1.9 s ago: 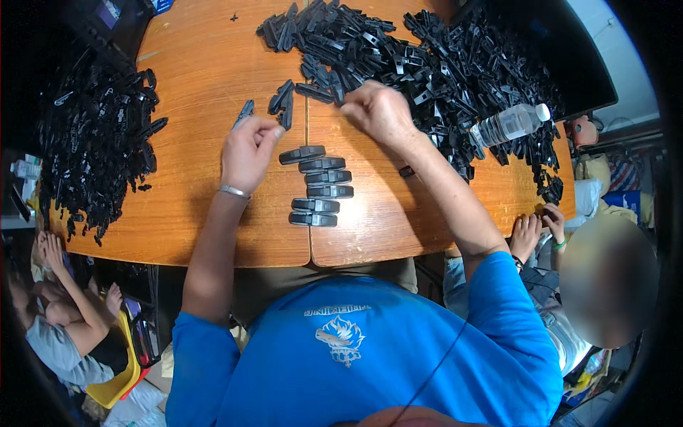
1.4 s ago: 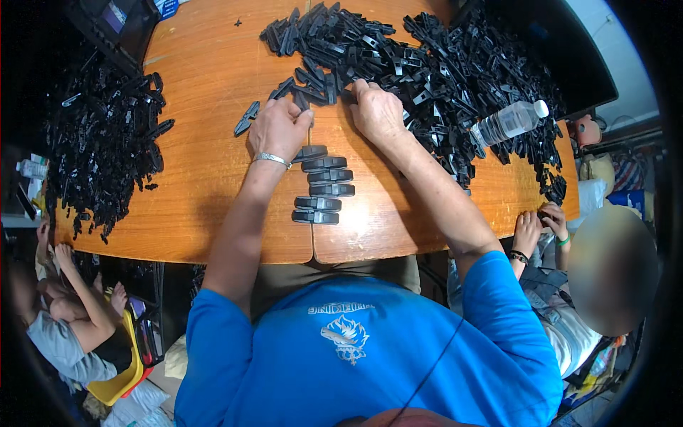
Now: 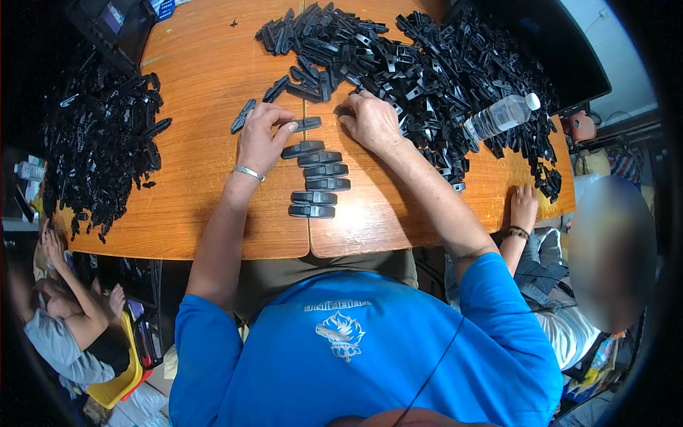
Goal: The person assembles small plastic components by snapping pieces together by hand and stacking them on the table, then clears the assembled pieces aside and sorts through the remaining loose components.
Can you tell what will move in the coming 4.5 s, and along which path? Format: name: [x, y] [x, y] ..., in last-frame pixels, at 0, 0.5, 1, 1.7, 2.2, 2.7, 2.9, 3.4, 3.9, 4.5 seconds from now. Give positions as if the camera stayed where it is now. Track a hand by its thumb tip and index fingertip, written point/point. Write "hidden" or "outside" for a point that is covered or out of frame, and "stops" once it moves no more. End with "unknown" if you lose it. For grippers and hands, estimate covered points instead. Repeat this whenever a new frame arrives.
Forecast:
black plastic clip: [303, 125] [300, 124] [297, 125] [311, 137] stops
black plastic clip: [304, 93] [304, 93] [304, 93] [304, 93] [307, 99] [306, 105] [306, 115] [303, 116] [301, 118] [309, 126]
small black plastic clip lever: [344, 111] [313, 121] [316, 119] hidden hidden hidden hidden hidden hidden hidden
small black plastic clip lever: hidden hidden hidden hidden [376, 129] [345, 124] [345, 131] [347, 128] [318, 115] hidden
left hand: [292, 126]/[290, 117] [303, 120]/[305, 118] [289, 130]/[284, 120] [289, 133]/[294, 120] [300, 99]/[295, 94] [303, 116]/[303, 104] [294, 112]/[308, 103] [294, 109]/[299, 103] [291, 127]/[286, 116] [306, 157]/[297, 116]
right hand: [341, 121]/[349, 109] [311, 124]/[312, 121] [323, 126]/[320, 112] [355, 124]/[359, 115] [370, 135]/[380, 128] [340, 135]/[343, 121] [346, 139]/[347, 127] [349, 139]/[349, 124] [324, 123]/[323, 110] [322, 127]/[320, 114]

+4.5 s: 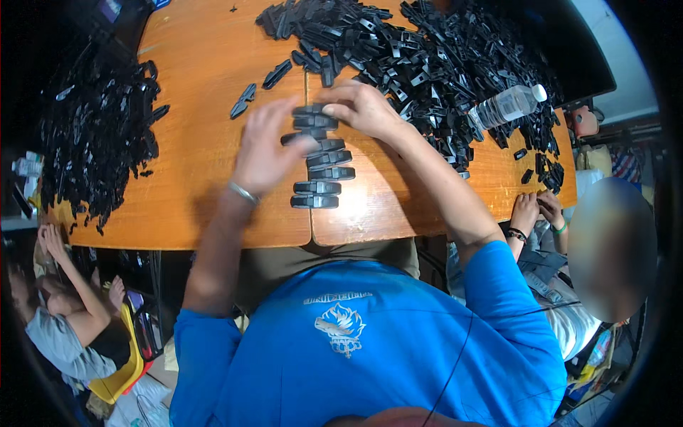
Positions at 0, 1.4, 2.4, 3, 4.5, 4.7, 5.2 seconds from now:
black plastic clip: [242, 101] [242, 101] [280, 120] [283, 126] [279, 129] [288, 153] [289, 155]
small black plastic clip lever: hidden [407, 155] [407, 155] [399, 144] [291, 125] hidden hidden
left hand: [307, 142]/[299, 100] [220, 159]/[212, 139] [282, 123]/[280, 107] [281, 133]/[280, 121] [280, 136]/[274, 129] [275, 159]/[276, 142] [284, 76]/[270, 73]
right hand: [325, 111]/[323, 98] [340, 399]/[329, 400] [379, 332]/[367, 322] [406, 150]/[402, 135] [296, 135]/[299, 128] [305, 149]/[311, 137] [364, 107]/[368, 100]

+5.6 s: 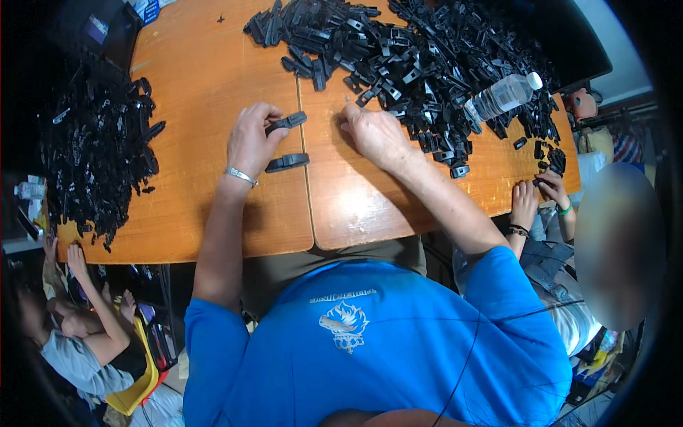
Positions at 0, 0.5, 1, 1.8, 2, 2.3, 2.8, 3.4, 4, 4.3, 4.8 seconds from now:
black plastic clip: [286, 123] [285, 122] [283, 124] [297, 153] stops
black plastic clip: hidden hidden hidden [296, 67] [300, 72] [295, 82] [303, 113] [299, 113] [298, 115] [301, 123] [309, 143]
small black plastic clip lever: [344, 122] [343, 113] [314, 113] hidden hidden hidden hidden hidden hidden hidden hidden
small black plastic clip lever: hidden hidden hidden hidden [362, 102] [353, 114] [345, 115] [329, 115] [314, 105] hidden hidden
left hand: [283, 129]/[275, 117] [283, 132]/[275, 123] [283, 133]/[278, 123] [283, 135]/[285, 116] [288, 84]/[293, 66] [291, 90]/[292, 76] [296, 113]/[295, 105] [292, 123]/[288, 114] [293, 124]/[288, 116] [293, 128]/[290, 119] [322, 84]/[315, 78]
right hand: [346, 127]/[353, 119] [342, 122]/[345, 106] [317, 125]/[319, 111] [338, 140]/[334, 123] [376, 105]/[363, 94] [367, 114]/[358, 106] [344, 128]/[341, 113] [339, 126]/[335, 112] [324, 111]/[318, 99] [314, 130]/[313, 117] [349, 90]/[352, 86]

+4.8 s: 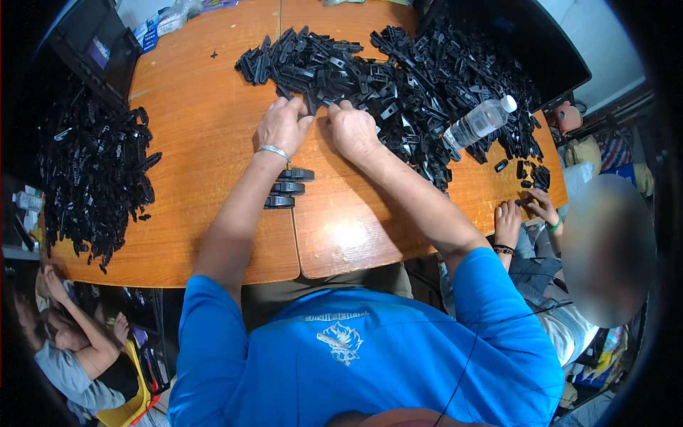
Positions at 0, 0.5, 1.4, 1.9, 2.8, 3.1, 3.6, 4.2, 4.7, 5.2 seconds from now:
black plastic clip: [309, 104] [290, 147] [282, 147] [291, 166] stops
black plastic clip: hidden hidden hidden [310, 107] [270, 146] [270, 145] [270, 146] [272, 146] [280, 159] [279, 160]
black plastic clip: hidden hidden hidden hidden [253, 100] [253, 100] [253, 100] [253, 100] [253, 100] [267, 105]
small black plastic clip lever: hidden [318, 133] [294, 145] hidden hidden hidden hidden hidden hidden hidden
small black plastic clip lever: hidden hidden hidden [341, 109] [307, 138] [302, 135] [313, 138] [296, 140] hidden hidden
left hand: [307, 119]/[301, 113] [288, 154]/[282, 145] [287, 155]/[282, 148] [304, 113]/[308, 104] [272, 150]/[269, 142] [270, 150]/[268, 140] [271, 152]/[267, 142] [271, 154]/[265, 148] [274, 155]/[271, 142] [266, 111]/[264, 102]
right hand: [333, 124]/[336, 120] [312, 143]/[314, 131] [302, 152]/[298, 142] [345, 119]/[347, 115] [320, 138]/[320, 126] [308, 141]/[308, 133] [318, 145]/[308, 133] [304, 145]/[298, 133] [295, 148]/[293, 137] [302, 125]/[301, 118]

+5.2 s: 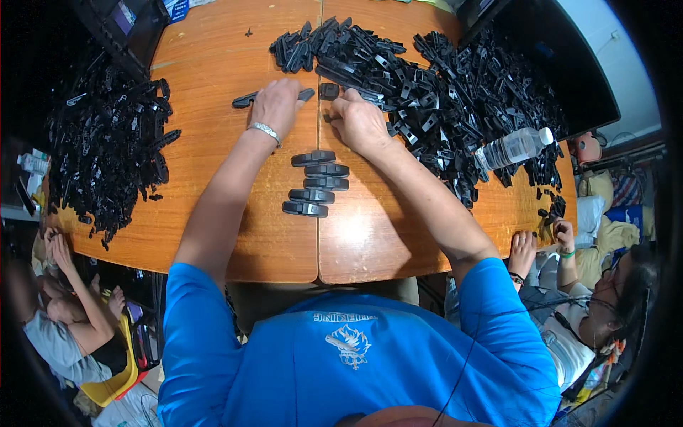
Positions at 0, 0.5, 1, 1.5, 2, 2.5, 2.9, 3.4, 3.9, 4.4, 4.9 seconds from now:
black plastic clip: [302, 96] [308, 114] [301, 128] [299, 131] [304, 152] stops
black plastic clip: [246, 100] [246, 100] [246, 100] [246, 100] [246, 100] [260, 98] [305, 117] [298, 119] [297, 120] [303, 141] [303, 142]
small black plastic clip lever: [329, 117] [337, 129] [337, 123] [320, 124] hidden hidden hidden hidden hidden hidden hidden
small black plastic clip lever: [329, 91] [329, 91] [329, 91] [329, 91] [329, 91] [328, 93] [331, 103] [339, 103] [313, 115] hidden hidden
left hand: [299, 102]/[298, 92] [310, 117]/[305, 110] [302, 130]/[297, 114] [296, 139]/[293, 128] [285, 146]/[286, 133] [262, 106]/[261, 93] [303, 118]/[305, 111] [294, 126]/[289, 114] [294, 128]/[290, 119] [290, 131]/[291, 121] [298, 70]/[294, 59]
right hand: [336, 123]/[336, 115] [344, 136]/[340, 125] [340, 133]/[342, 123] [324, 133]/[321, 120] [328, 137]/[325, 125] [336, 98]/[329, 87] [338, 104]/[337, 94] [341, 104]/[346, 93] [322, 120]/[320, 110] [320, 139]/[313, 126] [340, 115]/[335, 104]

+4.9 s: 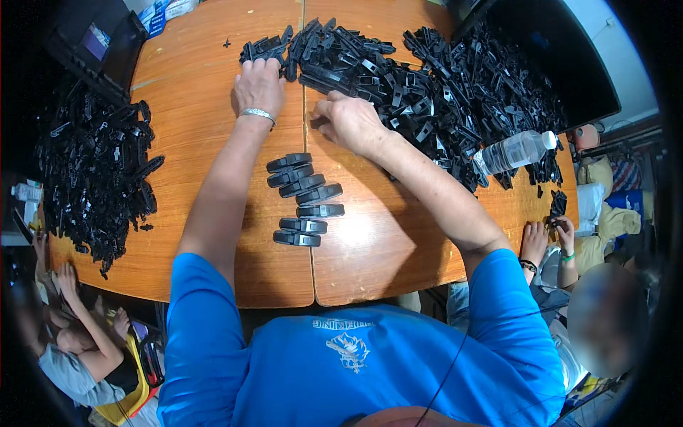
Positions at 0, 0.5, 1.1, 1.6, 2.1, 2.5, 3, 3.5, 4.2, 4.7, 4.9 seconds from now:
black plastic clip: [273, 60] [284, 113] [277, 124] [277, 123] [281, 152] stops
black plastic clip: hidden hidden hidden hidden hidden [288, 60] [282, 93] [285, 109] [281, 118] [286, 133] [287, 139]
small black plastic clip lever: [319, 122] [311, 121] [300, 120] [287, 119] hidden hidden hidden hidden hidden hidden hidden
small black plastic clip lever: hidden hidden hidden hidden hidden hidden hidden [321, 127] [300, 111] hidden hidden
left hand: [281, 81]/[276, 70] [280, 114]/[273, 109] [274, 130]/[270, 118] [278, 130]/[273, 120] [268, 108]/[270, 97] [296, 67]/[284, 57] [288, 99]/[279, 82] [275, 106]/[280, 96] [275, 125]/[269, 118] [277, 143]/[272, 124] [330, 210]/[299, 149]
right hand: [328, 128]/[323, 116] [311, 138]/[309, 129] [307, 129]/[309, 118] [293, 123]/[287, 113] [347, 131]/[339, 117] [341, 138]/[332, 130] [339, 146]/[331, 137] [329, 139]/[333, 129] [308, 116]/[304, 103] [300, 136]/[294, 121] [295, 143]/[286, 124]

